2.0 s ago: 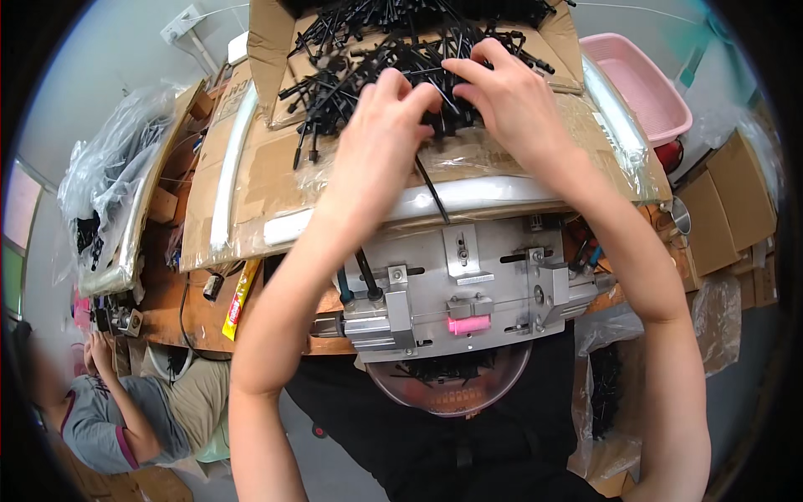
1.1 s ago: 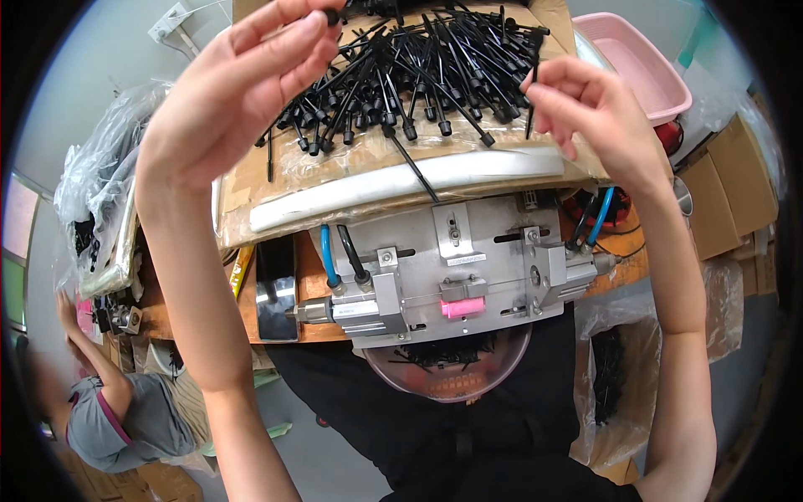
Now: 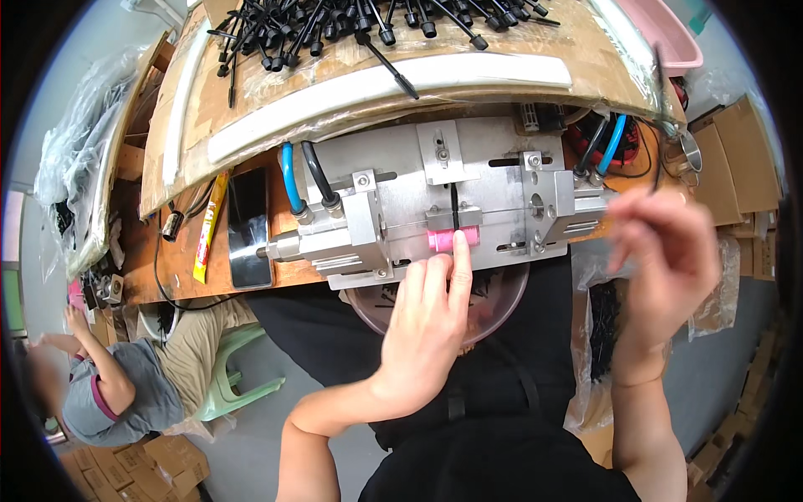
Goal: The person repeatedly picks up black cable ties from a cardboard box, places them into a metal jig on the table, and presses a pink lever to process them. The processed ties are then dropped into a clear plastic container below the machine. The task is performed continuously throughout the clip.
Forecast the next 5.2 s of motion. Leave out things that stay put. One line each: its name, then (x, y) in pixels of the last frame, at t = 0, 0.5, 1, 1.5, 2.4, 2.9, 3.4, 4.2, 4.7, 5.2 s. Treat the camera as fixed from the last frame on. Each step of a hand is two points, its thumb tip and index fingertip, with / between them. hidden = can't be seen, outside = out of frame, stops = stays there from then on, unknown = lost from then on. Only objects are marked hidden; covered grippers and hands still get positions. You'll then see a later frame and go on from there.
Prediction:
black cable tie: (660, 132) (468, 231) hidden hidden hidden hidden hidden hidden hidden hidden
black cable tie: (388, 67) (392, 32) (441, 198) (452, 214) hidden hidden hidden hidden hidden hidden
black cable tie: (457, 23) (457, 23) (468, 19) (629, 122) hidden hidden hidden hidden hidden hidden
black cable tie: hidden hidden hidden hidden hidden hidden hidden (432, 208) (470, 211) hidden
black cable tie: hidden hidden hidden hidden hidden hidden hidden hidden (698, 116) (465, 230)
left hand: (442, 299)/(461, 235) (415, 51)/(412, 30) (452, 296)/(448, 220) (467, 294)/(467, 224) (447, 309)/(458, 238) (458, 295)/(466, 226) outside (422, 299)/(443, 242) (455, 294)/(472, 229) (407, 37)/(399, 20)
right hand: (619, 222)/(639, 187) (468, 286)/(467, 237) (483, 17)/outside (563, 235)/(585, 188) (535, 251)/(544, 196) (565, 220)/(575, 177) outside unknown

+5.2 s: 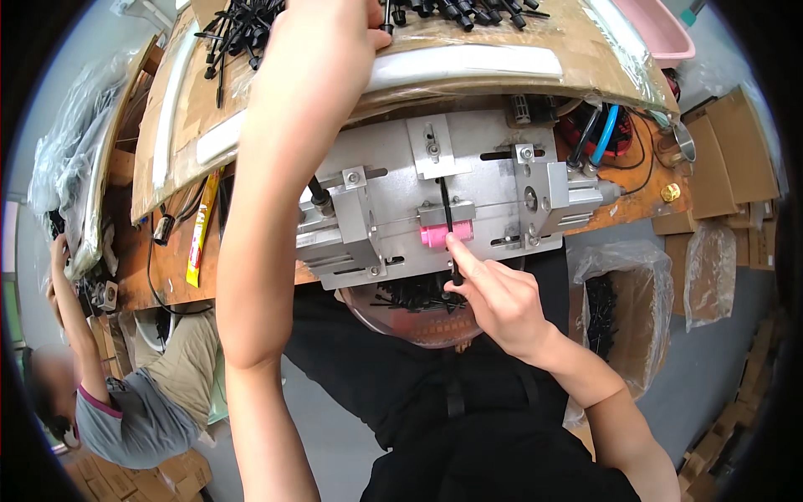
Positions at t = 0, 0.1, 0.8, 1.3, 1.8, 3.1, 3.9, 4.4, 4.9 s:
black cable tie: hidden (351, 32) (448, 211) (462, 238) hidden hidden hidden hidden hidden
black cable tie: hidden hidden hidden hidden hidden hidden (437, 210) (438, 228) (439, 245)
black cable tie: hidden hidden hidden hidden hidden hidden (401, 26) (505, 176) (447, 230)
left hand: (381, 39)/(372, 21) (317, 46)/(331, 9) (448, 289)/(455, 231) (420, 40)/(439, 4) outside (386, 171)/(405, 109) (429, 295)/(441, 235) (426, 232)/(443, 165) (374, 33)/(376, 12)
right hand: (454, 285)/(452, 233) (447, 290)/(442, 237) (550, 227)/(541, 195) (502, 25)/outside outside (494, 280)/(505, 231) (433, 4)/(437, 2) (502, 270)/(502, 242) (462, 285)/(448, 242)

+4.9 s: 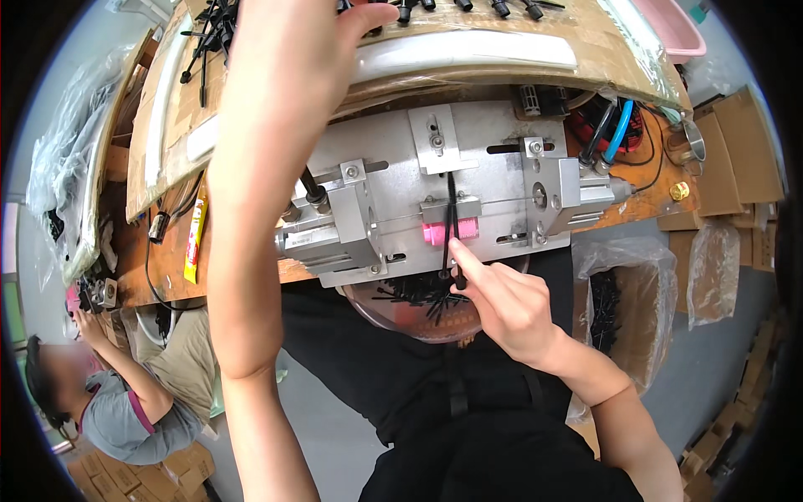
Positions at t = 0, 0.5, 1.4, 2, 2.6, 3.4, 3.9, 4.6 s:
black cable tie: hidden (372, 110) (460, 250) hidden hidden hidden hidden hidden
black cable tie: hidden hidden hidden (410, 18) (442, 207) hidden hidden hidden
black cable tie: hidden hidden hidden hidden hidden (370, 7) (371, 19) (313, 58)
left hand: (384, 18)/outside (379, 199)/(368, 98) (412, 11)/outside (389, 151)/(423, 55) (440, 288)/(453, 222) (339, 52)/(358, 29) (350, 81)/(360, 54) (298, 147)/(304, 118)
right hand: (470, 282)/(457, 239) (469, 283)/(459, 233) (523, 9)/outside outside (554, 247)/(577, 200) (650, 69)/(651, 54) (586, 26)/(582, 15) outside

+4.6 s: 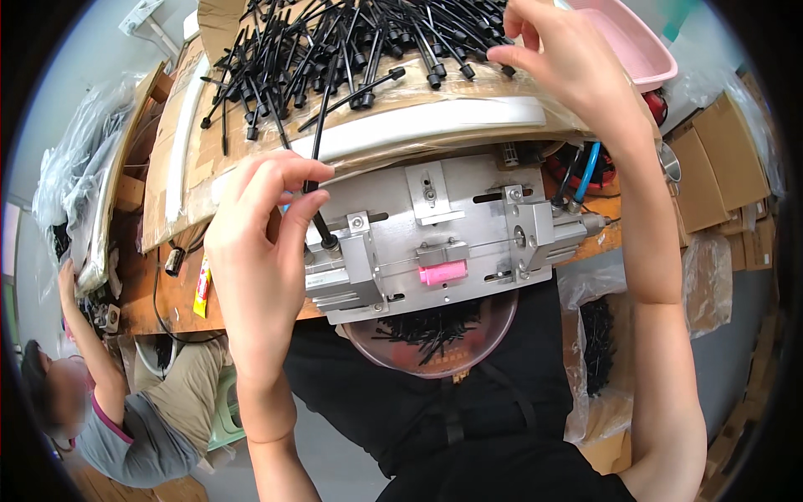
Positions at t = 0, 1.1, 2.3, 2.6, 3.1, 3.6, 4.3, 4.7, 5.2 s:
black cable tie: (321, 122) (451, 267) hidden hidden hidden hidden hidden hidden hidden
black cable tie: (499, 45) (470, 272) hidden hidden hidden hidden hidden hidden hidden
black cable tie: hidden hidden (446, 248) (451, 277) hidden hidden hidden hidden hidden
black cable tie: hidden hidden (601, 61) (496, 257) (447, 265) (451, 272) hidden hidden hidden
black cable tie: hidden hidden hidden hidden (373, 98) (376, 80) (432, 251) hidden hidden
black cable tie: hidden hidden hidden hidden hidden hidden (563, 216) (445, 267) hidden
black cable tie: hidden hidden hidden hidden hidden hidden (349, 94) (363, 99) (444, 254)
left hand: (309, 199)/(315, 175) (393, 100)/(394, 72) (445, 322)/(455, 265) (429, 243)/(431, 181) (384, 113)/(375, 97) (377, 144)/(387, 103) (431, 316)/(436, 258) (361, 111)/(371, 92) (438, 330)/(447, 271)
right hand: (504, 55)/(522, 43) (468, 325)/(470, 277) (607, 104)/(602, 80) (487, 312)/(492, 263) (465, 306)/(459, 254) (544, 55)/(538, 47) (528, 268)/(542, 219) (448, 323)/(445, 270) (441, 51)/(449, 35)

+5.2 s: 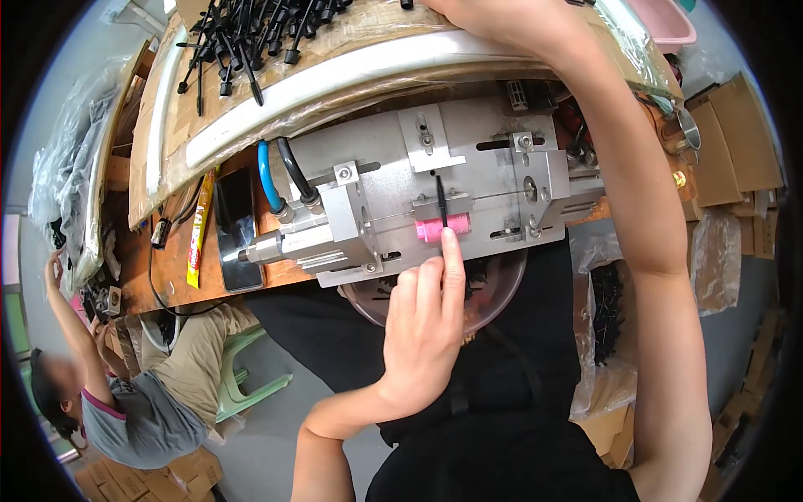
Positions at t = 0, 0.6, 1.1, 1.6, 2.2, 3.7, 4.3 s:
black cable tie: (443, 210) (450, 234) hidden hidden hidden hidden hidden
black cable tie: hidden (474, 229) (449, 249) hidden hidden hidden hidden
black cable tie: hidden hidden (405, 138) (441, 205) hidden hidden hidden
black cable tie: hidden hidden hidden hidden hidden (312, 61) (451, 198)
left hand: (438, 293)/(446, 228) (414, 22)/outside (417, 241)/(424, 174) (439, 287)/(449, 218) (350, 81)/(355, 61) (316, 80)/(334, 45) (444, 282)/(446, 218)
right hand: outside (478, 286)/(471, 248) (459, 286)/(459, 225) (509, 259)/(524, 199) outside outside (642, 128)/(629, 53)

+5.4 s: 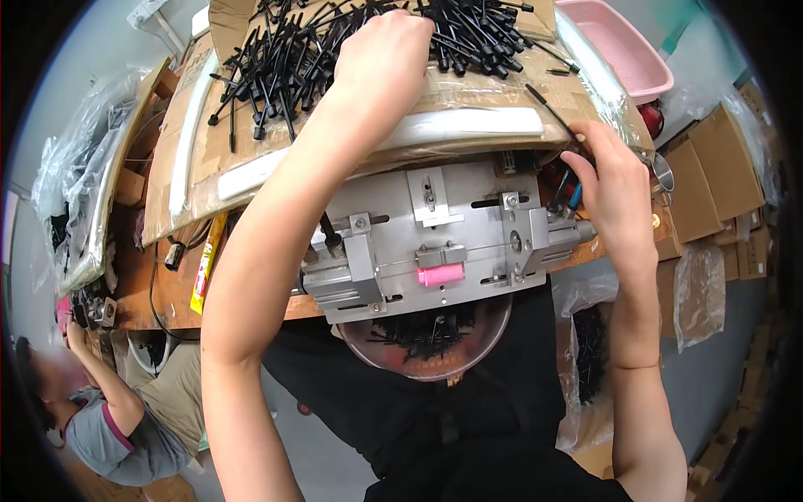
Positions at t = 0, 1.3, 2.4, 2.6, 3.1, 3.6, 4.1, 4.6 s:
black cable tie: (555, 115) (456, 277) hidden hidden hidden hidden hidden hidden
black cable tie: hidden hidden (443, 251) (450, 277) hidden hidden hidden hidden
black cable tie: hidden hidden hidden hidden (368, 99) (407, 181) (440, 258) (441, 269)
black cable tie: hidden hidden hidden hidden (462, 47) (484, 113) (503, 199) (513, 288)
left hand: (415, 57)/(409, 43) (406, 125)/(416, 81) (451, 313)/(458, 243) (492, 89)/(484, 65) (368, 111)/(377, 88) (345, 109)/(346, 101) (438, 329)/(443, 274) (407, 260)/(414, 205)
right hand: (573, 150)/(580, 124) (459, 328)/(456, 282) (521, 254)/(525, 220) (535, 87)/(528, 60) (463, 56)/(466, 49) (425, 8)/(428, 3) (604, 6)/outside (501, 295)/(513, 254)

